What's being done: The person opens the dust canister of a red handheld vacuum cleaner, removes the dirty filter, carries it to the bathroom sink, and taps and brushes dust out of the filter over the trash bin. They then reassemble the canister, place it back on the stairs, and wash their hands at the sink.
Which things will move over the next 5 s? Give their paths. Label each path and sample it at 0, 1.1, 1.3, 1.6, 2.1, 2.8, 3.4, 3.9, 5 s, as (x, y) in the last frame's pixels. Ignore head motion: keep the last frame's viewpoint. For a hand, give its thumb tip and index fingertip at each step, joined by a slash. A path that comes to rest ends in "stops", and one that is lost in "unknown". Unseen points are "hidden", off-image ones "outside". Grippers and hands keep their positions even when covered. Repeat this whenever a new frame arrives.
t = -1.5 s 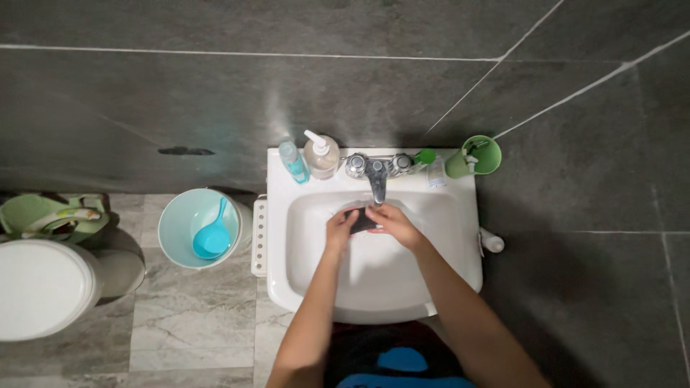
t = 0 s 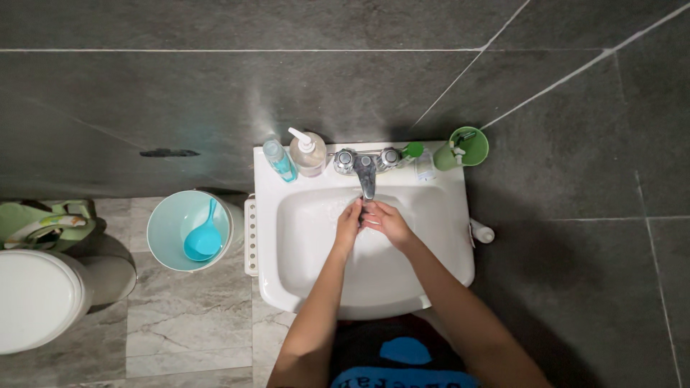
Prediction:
black rectangular sponge: (362, 213) (360, 217) (352, 217) (344, 215) (379, 229) (379, 226) (379, 224) (350, 225) hidden
left hand: (357, 201)/(363, 202) (353, 208)/(359, 203) (337, 212)/(348, 207) (331, 212)/(342, 207) (376, 225)/(368, 213) (347, 239)/(345, 231) (366, 203)/(387, 205) (343, 197)/(346, 219) (332, 190)/(369, 203)
right hand: (372, 200)/(363, 197) (342, 165)/(344, 154) (334, 156)/(358, 150) (342, 148)/(359, 158) (371, 219)/(363, 214) (416, 192)/(411, 219) (379, 222)/(382, 210) (426, 221)/(432, 210) (371, 225)/(363, 213)

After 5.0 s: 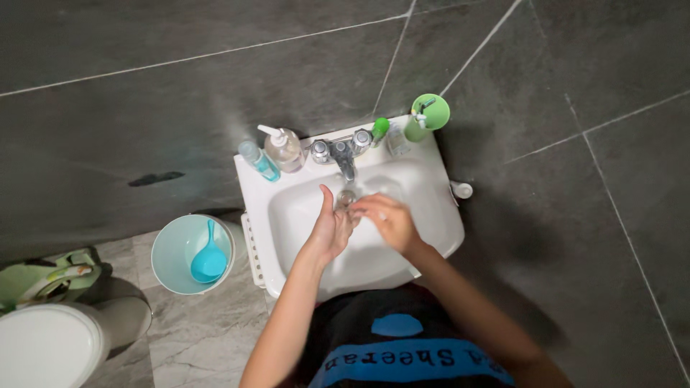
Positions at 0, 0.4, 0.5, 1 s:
left hand: (323, 188)/(360, 194) (380, 204)/(374, 187) (383, 204)/(377, 191) (386, 182)/(390, 177)
right hand: (366, 213)/(356, 204) (368, 197)/(361, 202) (367, 199)/(364, 203) (370, 185)/(375, 179)

